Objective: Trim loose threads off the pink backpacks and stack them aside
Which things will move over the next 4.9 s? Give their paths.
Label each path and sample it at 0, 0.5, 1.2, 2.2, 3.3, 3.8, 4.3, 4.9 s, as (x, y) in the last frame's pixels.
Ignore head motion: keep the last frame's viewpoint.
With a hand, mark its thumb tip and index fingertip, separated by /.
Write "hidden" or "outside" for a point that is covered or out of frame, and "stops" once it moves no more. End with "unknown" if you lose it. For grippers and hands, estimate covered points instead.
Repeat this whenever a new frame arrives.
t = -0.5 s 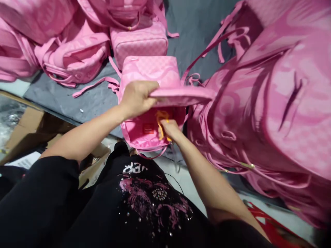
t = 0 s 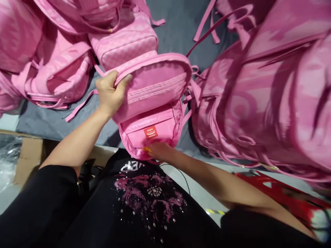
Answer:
yellow tool with a thin metal tip: (147, 149) (152, 140) (158, 125) (171, 126) (182, 120) (182, 122) (177, 153) (185, 168)
pink patterned backpack: (150, 107) (143, 95) (156, 92) (165, 91) (150, 106) (150, 111) (154, 108) (157, 106)
left hand: (129, 73)/(123, 85) (127, 73)/(115, 91) (140, 58)/(127, 76) (149, 60)/(134, 78) (155, 152)/(156, 154) (163, 165)/(164, 161) (136, 104)/(123, 83) (143, 108)/(125, 86)
right hand: (146, 148)/(149, 147) (156, 106)/(158, 106) (163, 121)/(153, 128) (170, 124)/(168, 133) (186, 99)/(193, 100) (179, 110)/(188, 113) (174, 153)/(180, 152) (193, 173)/(191, 171)

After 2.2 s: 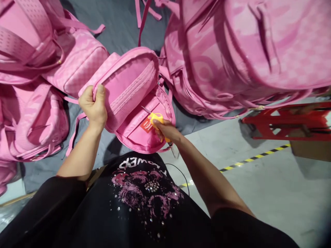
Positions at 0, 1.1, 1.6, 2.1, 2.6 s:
yellow tool with a thin metal tip: (156, 121) (163, 109) (162, 113) (174, 141) (189, 148)
pink patterned backpack: (129, 100) (130, 112) (132, 117) (133, 114) (133, 112)
left hand: (99, 86)/(98, 103) (157, 149)/(159, 149) (170, 157)/(169, 153) (114, 120)/(94, 109) (123, 120)/(96, 111)
right hand: (154, 119)/(157, 128) (156, 91)/(160, 89) (154, 104)/(162, 104) (172, 142)/(176, 138) (198, 149)/(196, 148)

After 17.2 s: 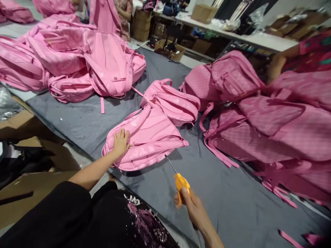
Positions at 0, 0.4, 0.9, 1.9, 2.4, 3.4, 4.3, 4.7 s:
yellow tool with a thin metal tip: (182, 185) (171, 148) (176, 148) (188, 148) (206, 178) (149, 194) (156, 208) (135, 206)
pink patterned backpack: (143, 139) (146, 146) (148, 148) (145, 147) (152, 149) (148, 147) (153, 146) (153, 145)
left hand: (131, 144)/(129, 132) (127, 144)/(127, 145) (125, 139)/(129, 143) (149, 175)/(151, 159) (146, 160)/(149, 162) (127, 145)/(129, 148) (130, 140)/(140, 147) (134, 142)/(141, 150)
right hand: (182, 186)/(177, 196) (170, 145)/(170, 151) unknown

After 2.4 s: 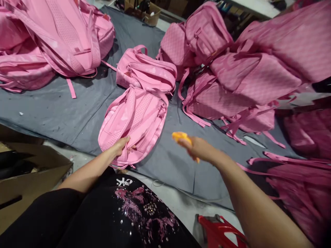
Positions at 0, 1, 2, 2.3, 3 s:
yellow tool with a thin metal tip: (182, 138) (138, 166) (145, 175) (126, 178) (131, 183)
left hand: (130, 138)/(133, 139) (108, 128)/(110, 130) (110, 121)/(122, 127) (114, 122)/(123, 129) (132, 150)/(145, 143)
right hand: (176, 143)/(181, 150) (136, 170)/(139, 172) (142, 181)/(144, 184) (125, 189)/(127, 192) (128, 185)/(128, 188)

